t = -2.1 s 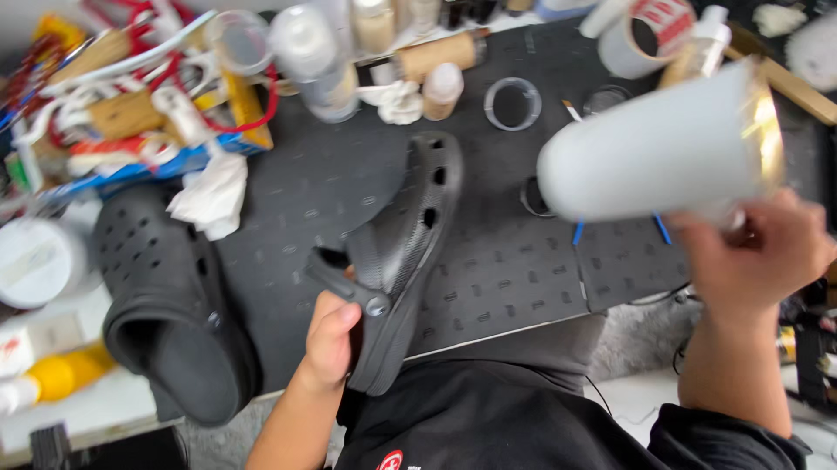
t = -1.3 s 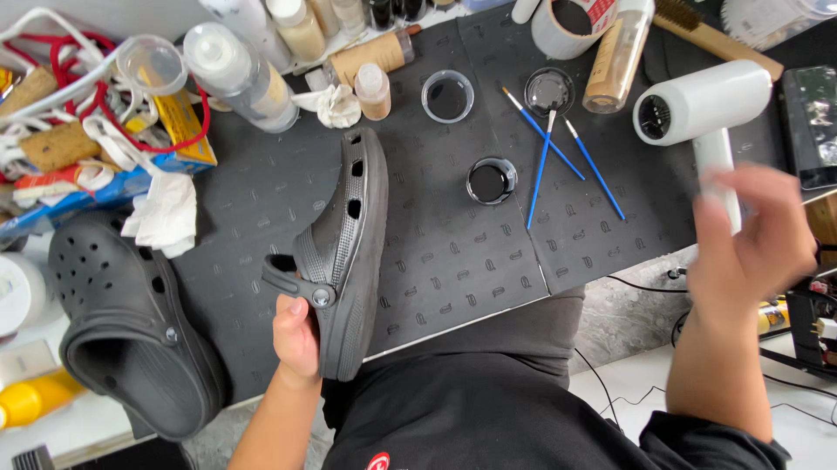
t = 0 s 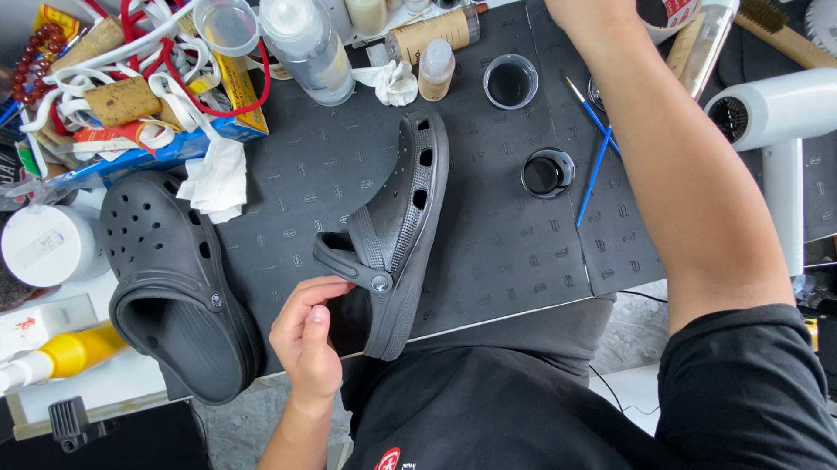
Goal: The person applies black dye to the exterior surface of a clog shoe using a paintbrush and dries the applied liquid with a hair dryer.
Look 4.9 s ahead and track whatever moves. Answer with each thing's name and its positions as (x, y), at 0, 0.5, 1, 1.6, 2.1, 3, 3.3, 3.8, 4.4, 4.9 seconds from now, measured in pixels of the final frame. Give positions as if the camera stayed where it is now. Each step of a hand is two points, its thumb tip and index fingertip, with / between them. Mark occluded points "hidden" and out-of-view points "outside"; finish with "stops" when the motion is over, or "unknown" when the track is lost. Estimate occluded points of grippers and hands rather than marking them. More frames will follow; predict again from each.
black dye bottle with tan label: hidden (574, 4) (607, 239) (576, 329) (569, 335) (659, 178) (643, 145) (635, 143) (634, 142) (629, 140)
left hand: (324, 304)/(342, 287) (320, 300)/(312, 274) (391, 291)/(379, 270) (566, 349)/(579, 292) (562, 330)/(572, 283) (309, 302)/(301, 282) (278, 236)/(268, 222) (284, 222)/(270, 205) (281, 215)/(274, 202) (281, 215)/(277, 200)

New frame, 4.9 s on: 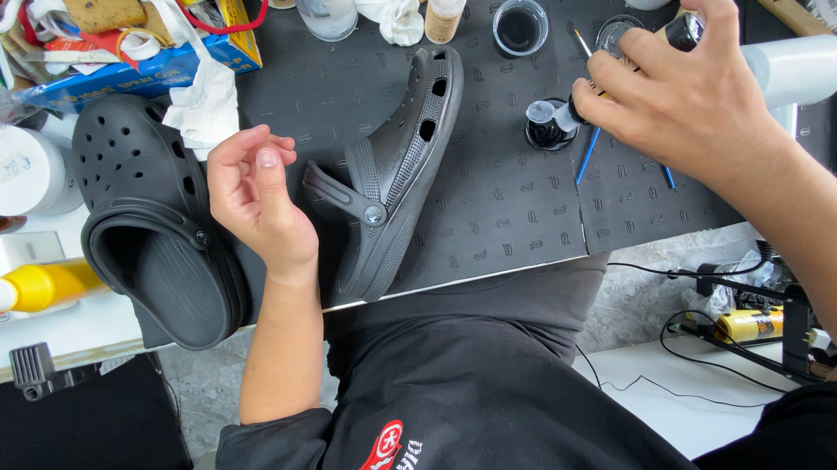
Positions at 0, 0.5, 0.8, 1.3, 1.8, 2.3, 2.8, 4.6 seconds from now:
black dye bottle with tan label: (625, 73) (623, 76) (623, 78) (639, 105) (637, 93) (626, 91) (632, 102) hidden
right hand: (607, 80)/(601, 81) (608, 75)/(605, 65) (617, 80)/(611, 69) (624, 126)/(621, 92) (634, 101)/(615, 78) (614, 88)/(602, 79) (628, 113)/(608, 85) unknown

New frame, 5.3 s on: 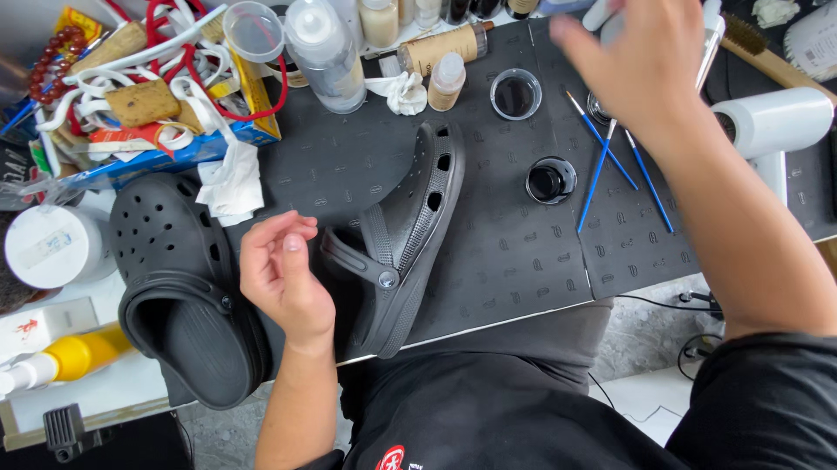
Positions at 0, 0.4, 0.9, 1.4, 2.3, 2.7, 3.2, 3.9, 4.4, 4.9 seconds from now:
black clog shoe: (408, 238) (408, 238) (408, 238) (408, 238) (411, 222) (416, 219) (411, 231) (406, 230) (405, 234) (413, 225)
blue paintbrush: (596, 175) (596, 175) (589, 187) (672, 196) (583, 189) (594, 180) (581, 177) (578, 170) (599, 173) (639, 183)
small plastic cup of black dye: (551, 180) (547, 177) (531, 185) stops
left hand: (296, 232)/(292, 216) (289, 238)/(281, 221) (301, 245)/(293, 226) (291, 263)/(286, 266) (359, 261)/(397, 240) (363, 256)/(407, 237) (349, 257)/(404, 240) (356, 265)/(410, 252) (364, 287)/(421, 276) (384, 281)/(423, 251)

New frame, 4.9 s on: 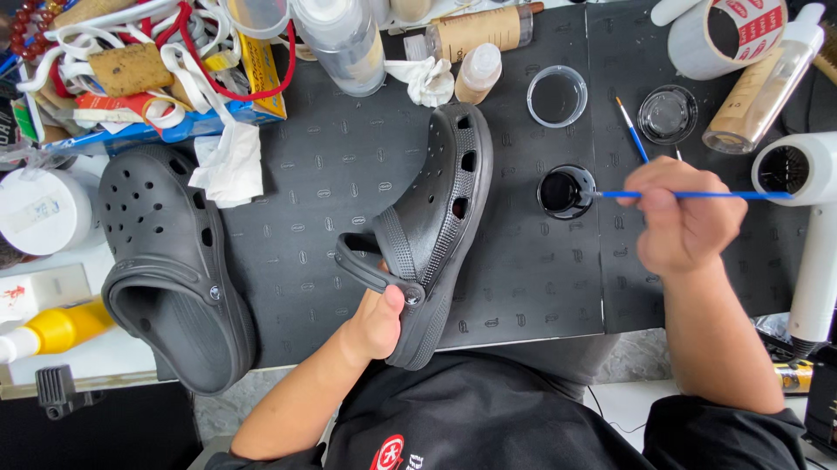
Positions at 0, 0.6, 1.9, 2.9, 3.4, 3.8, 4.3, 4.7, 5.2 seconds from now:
blue paintbrush: (687, 195) (667, 193) (727, 187) (574, 286) (565, 311) (574, 321) (597, 307) (611, 271) (616, 256)
left hand: (396, 287)/(440, 252) (391, 274)/(438, 250) (404, 318)/(457, 268) (411, 282)/(458, 280) (407, 284)/(457, 276) (408, 285)/(455, 290) (405, 287)/(455, 282) stops
right hand: (643, 176)/(643, 179) (643, 168)/(641, 169) (721, 181)/(698, 184) (563, 285)/(549, 279) (551, 299)/(546, 288) (554, 308)/(548, 291) (584, 295)/(572, 276) (604, 275)/(596, 253) (610, 260)/(600, 240)

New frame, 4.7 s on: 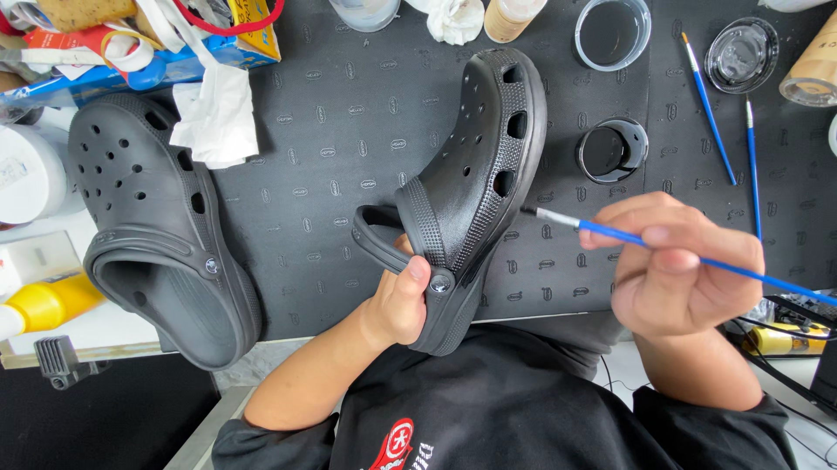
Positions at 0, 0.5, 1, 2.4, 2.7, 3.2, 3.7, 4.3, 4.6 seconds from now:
blue paintbrush: (680, 255) (690, 238) (712, 202) (661, 305) (650, 280) (624, 310) (582, 355) (575, 374) (554, 374)
right hand: (672, 261)/(660, 230) (684, 243)/(667, 215) (690, 198)/(665, 178) (611, 271)/(627, 248) (599, 260)/(620, 233) (569, 285)/(595, 267) (545, 338)/(574, 314) (536, 366)/(561, 339) (523, 358)/(546, 342)

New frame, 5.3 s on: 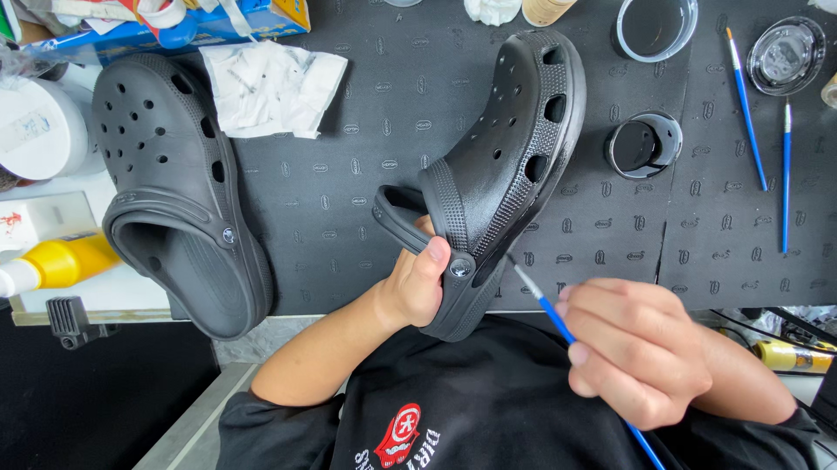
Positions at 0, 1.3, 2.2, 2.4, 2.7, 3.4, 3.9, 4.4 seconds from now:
blue paintbrush: (591, 367) (551, 386) (525, 390) (618, 369) (657, 335) (591, 348) (555, 371) (553, 368)
left hand: (443, 244)/(496, 249) (444, 241)/(495, 236) (444, 237)/(487, 242) (443, 240)/(495, 225) (440, 269)/(477, 232) (419, 252)/(445, 264) (421, 251)/(447, 269) (420, 250)/(441, 275)
right hand: (551, 369)/(582, 350) (524, 388)/(551, 373) (514, 385)/(536, 376) (583, 373)/(603, 347) (649, 342)/(640, 308) (562, 332)/(577, 320) (536, 348)/(549, 346) (536, 343)/(550, 346)

